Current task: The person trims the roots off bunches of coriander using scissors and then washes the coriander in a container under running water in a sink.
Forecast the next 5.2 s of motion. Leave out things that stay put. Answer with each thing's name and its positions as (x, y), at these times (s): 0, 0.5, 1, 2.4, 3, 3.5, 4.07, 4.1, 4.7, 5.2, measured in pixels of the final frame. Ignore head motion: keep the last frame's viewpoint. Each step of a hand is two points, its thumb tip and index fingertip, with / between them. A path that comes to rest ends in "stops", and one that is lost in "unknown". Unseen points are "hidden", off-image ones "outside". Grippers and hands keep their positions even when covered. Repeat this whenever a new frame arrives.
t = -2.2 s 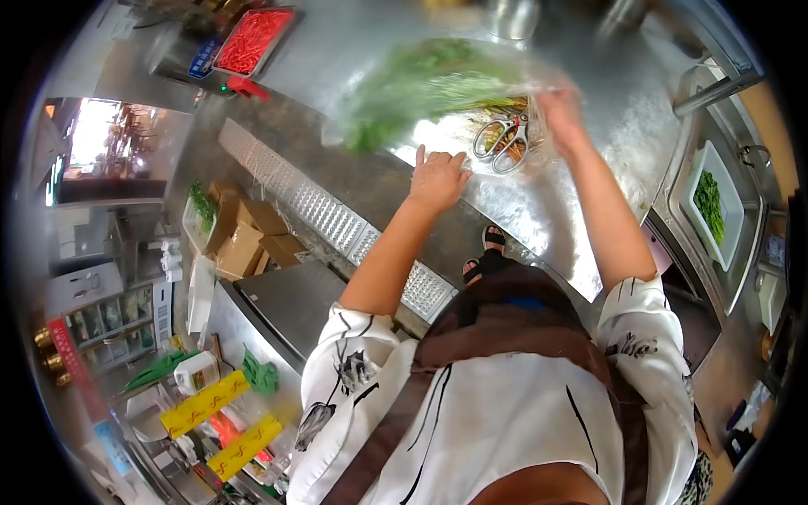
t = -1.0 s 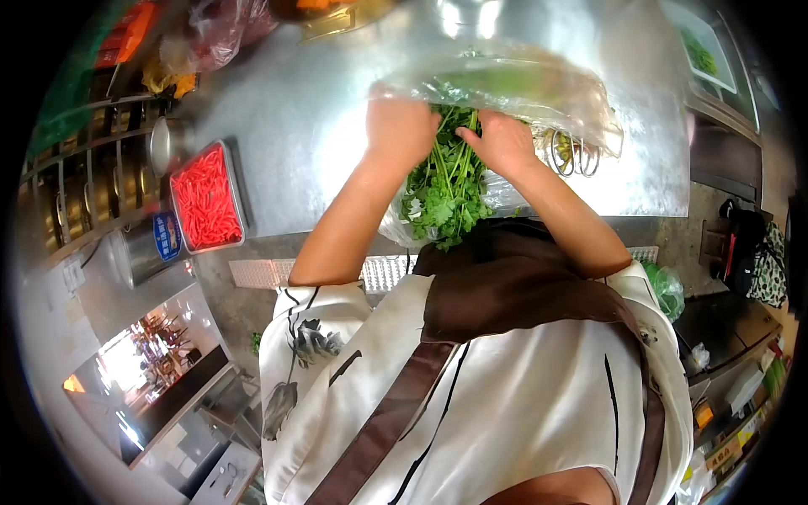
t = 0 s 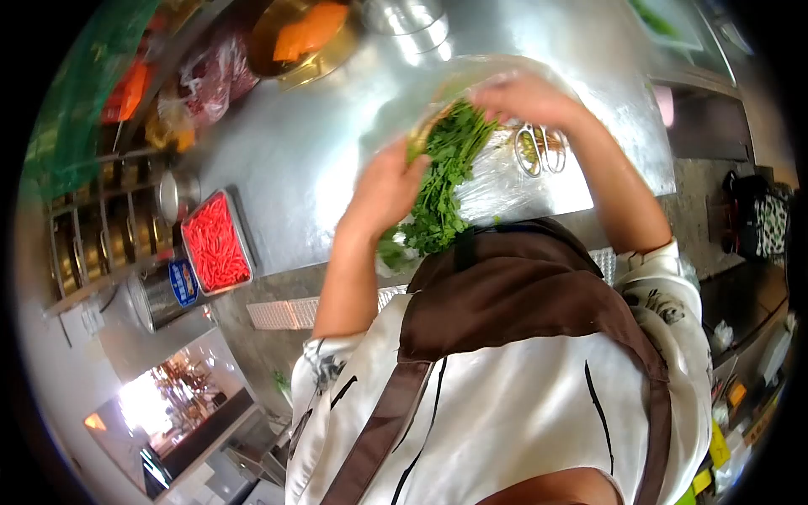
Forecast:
metal scissors: (539, 143) (539, 143) (539, 143) hidden hidden hidden (553, 139) (551, 139) (574, 173) (579, 224)
coriander bunch: (444, 170) (462, 160) (460, 168) (499, 175) (496, 175) (491, 169) (474, 175) stops
left hand: (426, 161)/(414, 146) (495, 122)/(477, 105) (498, 121)/(484, 100) (546, 173)/(545, 155) (547, 139)/(537, 149) (533, 171)/(534, 166) (523, 158)/(517, 153) (530, 161)/(524, 157) (522, 162)/(530, 129) (532, 167)/(537, 150)
right hand: (471, 95)/(480, 105) (521, 92)/(517, 101) (550, 72)/(542, 69) (546, 145)/(543, 156) (547, 146)/(544, 150) (553, 143)/(544, 138) (540, 159)/(548, 146) (538, 159)/(548, 145) (568, 189)/(558, 169) (568, 240)/(573, 217)

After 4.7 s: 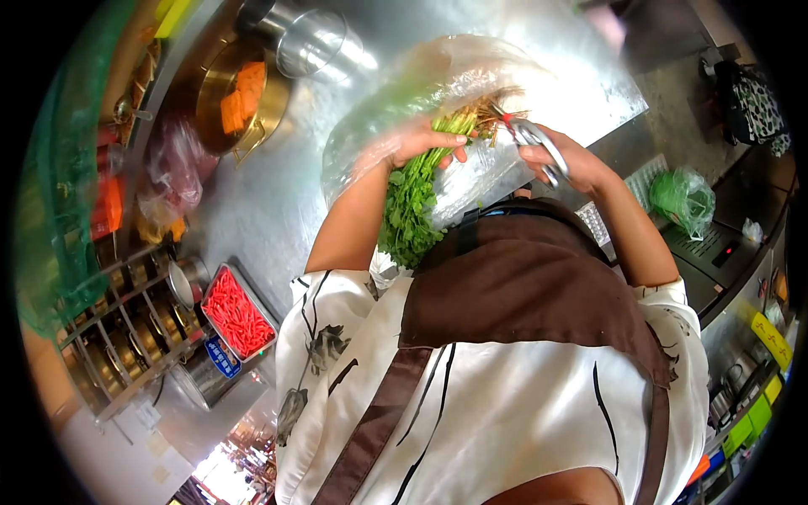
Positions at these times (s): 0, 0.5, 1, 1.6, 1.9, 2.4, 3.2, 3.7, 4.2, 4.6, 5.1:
clear plastic bag: (423, 107) (423, 107) (423, 107) (423, 107) (423, 107) (423, 107) (423, 107) (423, 107) (423, 107) (423, 107) (419, 145)
metal scissors: (524, 133) (552, 181) (539, 169) (526, 166) (530, 161) (533, 161) (714, 107) (704, 133) (703, 98) (637, 64) (485, 48)
coriander bunch: (419, 179) (423, 179) (428, 183) (423, 186) (424, 184) (358, 199) outside outside outside stops
left hand: (466, 144)/(467, 107) (478, 145)/(482, 124) (484, 157)/(489, 159) (481, 157)/(486, 163) (478, 155)/(484, 158) (318, 171)/(329, 166) unknown
right hand: (521, 152)/(511, 135) (544, 203)/(544, 176) (525, 189)/(526, 163) (509, 179)/(524, 173) (514, 176)/(532, 175) (517, 166)/(535, 168) (697, 137)/(692, 145) (694, 156)/(689, 161) (696, 130)/(688, 129) (639, 117)/(629, 109) (486, 40)/(478, 60)

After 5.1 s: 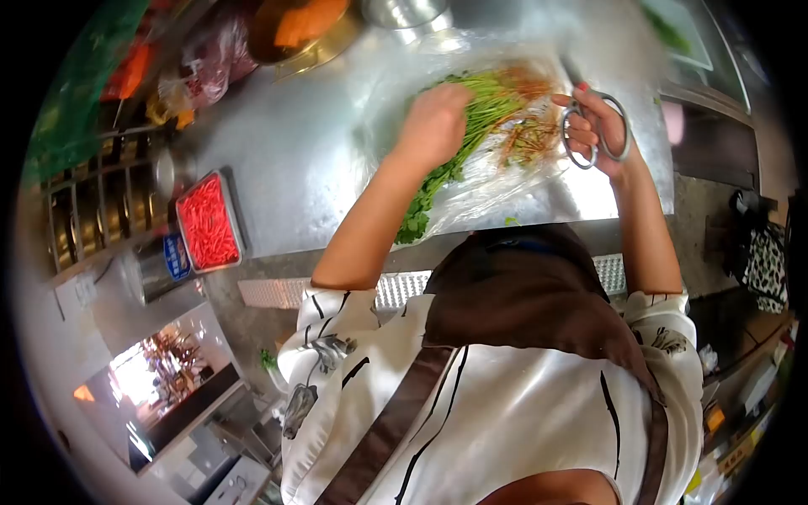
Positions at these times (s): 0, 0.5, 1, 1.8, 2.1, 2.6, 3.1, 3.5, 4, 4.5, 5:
clear plastic bag: (461, 145) (474, 133) (474, 141) (490, 149) stops
metal scissors: (587, 111) (612, 84) (553, 83) (568, 104) (568, 104) (568, 104) (568, 104) (568, 104) (568, 104) (555, 105) (573, 174)
coriander bunch: (454, 114) (467, 117) (451, 132) (453, 127) (445, 109) (393, 64) (447, 129) (441, 132) (445, 147) (432, 138) (431, 137)
left hand: (463, 116)/(473, 92) (477, 116)/(465, 88) (483, 157)/(475, 110) (496, 130)/(497, 105) (478, 103)/(472, 73) (406, 30)/(416, 23) (490, 72)/(504, 89) (489, 60)/(506, 95) (477, 143)/(480, 140) (477, 112)/(474, 116) (471, 111)/(468, 116)
right hand: (578, 92)/(559, 103) (559, 83)/(555, 97) (554, 102)/(564, 96) (515, 167)/(506, 150) (512, 168)/(503, 151) (496, 159)/(499, 153) (500, 39)/(479, 40) (499, 54)/(468, 56) (495, 73)/(473, 72) (559, 120)/(573, 109) (575, 200)/(568, 175)

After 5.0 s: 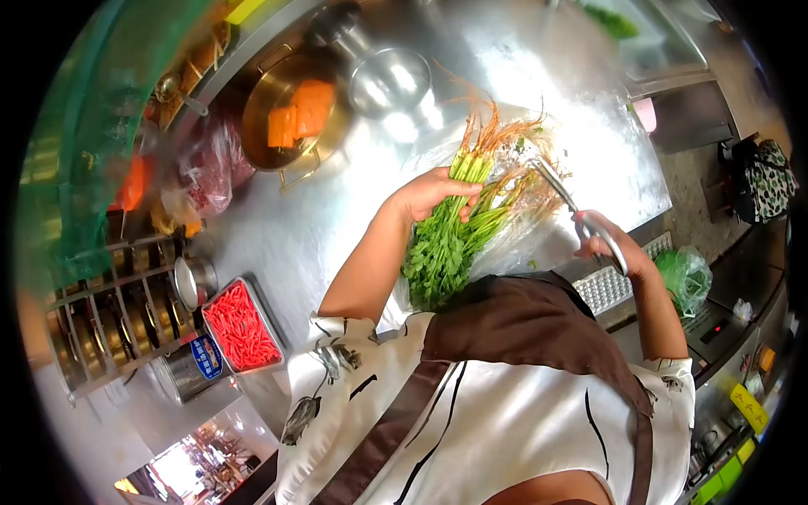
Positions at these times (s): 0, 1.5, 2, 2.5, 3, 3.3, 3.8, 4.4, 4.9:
metal scissors: (581, 220) (541, 226) (537, 219) (548, 177) (549, 187) (549, 192) (549, 192) (549, 192) (550, 171)
coriander bunch: (451, 221) (453, 235) (451, 236) (439, 205) (562, 138) (625, 71) (617, 27) stops
coriander bunch: (492, 215) (492, 215) (492, 215) (492, 215) (492, 215) (492, 215) (492, 215) (468, 219) (461, 226)
left hand: (481, 190)/(478, 193) (498, 209)/(488, 216) (496, 212)/(483, 217) (480, 179)/(474, 181) (606, 68)/(586, 64) (576, 56)/(548, 40) (541, 104)/(527, 96) (479, 225)/(477, 209) (482, 222)/(474, 204)
right hand: (589, 244)/(575, 218) (527, 235)/(541, 231) (523, 228)/(540, 227) (551, 196)/(560, 176) (567, 126)/(560, 94) (637, 44)/(631, 46) (631, 24)/(636, 33) (575, 196)/(570, 190) (548, 190)/(549, 157)

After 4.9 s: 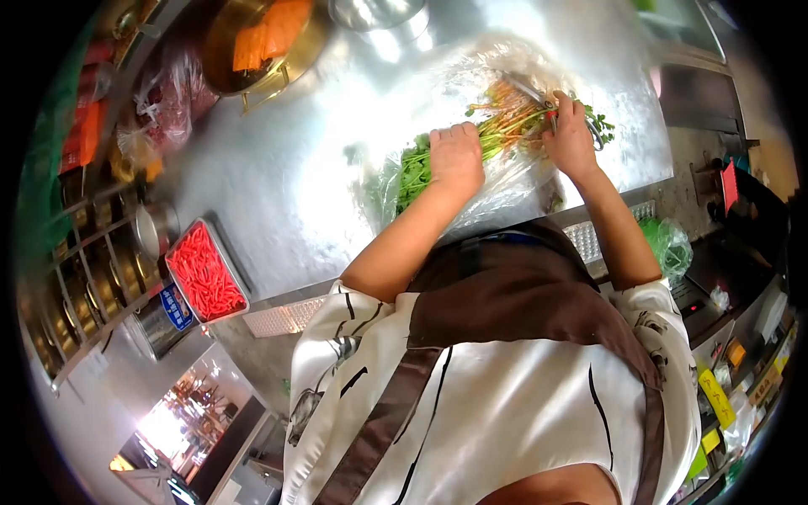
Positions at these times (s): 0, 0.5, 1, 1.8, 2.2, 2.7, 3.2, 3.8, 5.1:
metal scissors: (555, 111) (575, 126) stops
coriander bunch: (448, 158) (449, 166) (455, 174) (454, 167) (455, 169) (456, 170) (459, 166) (463, 168) (460, 173)
left hand: (474, 155)/(465, 134) (481, 165)/(458, 124) (469, 124)/(467, 130) (473, 136)/(468, 130) (480, 140)/(474, 139) (496, 134)/(489, 137) (481, 126)/(480, 129) (489, 123)/(485, 123) (485, 143)/(485, 134)
right hand: (551, 130)/(557, 96) (508, 137)/(504, 117) (504, 141)/(507, 132) (518, 119)/(512, 121) (506, 102)/(501, 99) (494, 112)/(489, 111) (502, 113)/(501, 111) (500, 116)/(497, 107) (504, 110)/(498, 100)

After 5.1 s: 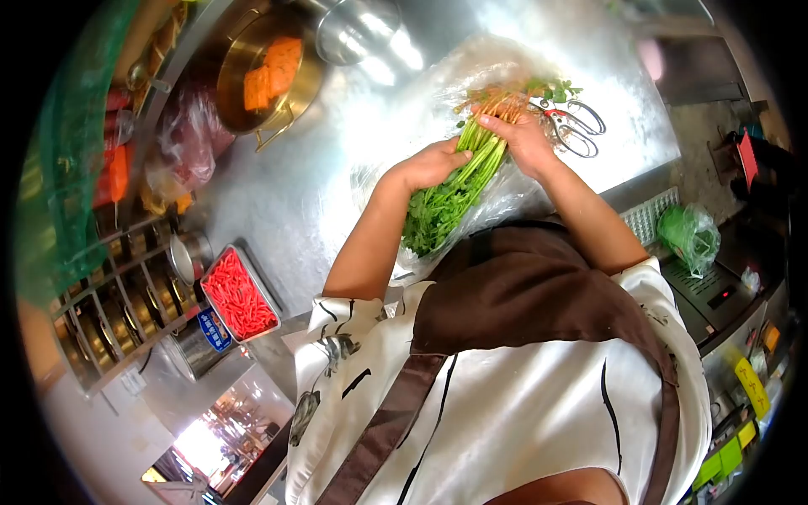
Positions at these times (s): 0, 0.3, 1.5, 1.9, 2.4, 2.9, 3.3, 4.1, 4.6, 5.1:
metal scissors: (564, 121) (564, 121) (564, 121) (564, 121) (564, 121) (564, 121) (564, 121) (558, 109) (553, 126) (581, 172)
coriander bunch: (457, 183) (458, 184) (460, 162) (460, 163) (456, 166) (454, 165) (455, 166) (450, 164) stops
left hand: (472, 151)/(475, 143) (471, 149)/(458, 104) (497, 152)/(495, 139) (485, 136)/(488, 135) (479, 134)/(487, 139) (475, 133)/(484, 135) (468, 136)/(474, 137) (480, 148)/(482, 143) (476, 150)/(477, 142) (472, 145)/(473, 140)
right hand: (485, 117)/(479, 108) (471, 134)/(466, 126) (490, 131)/(511, 124) (492, 117)/(498, 120) (498, 108)/(501, 107) (492, 108)/(491, 100) (488, 117)/(486, 122) (547, 113)/(551, 105) (565, 148)/(577, 134) (579, 195)/(584, 178)

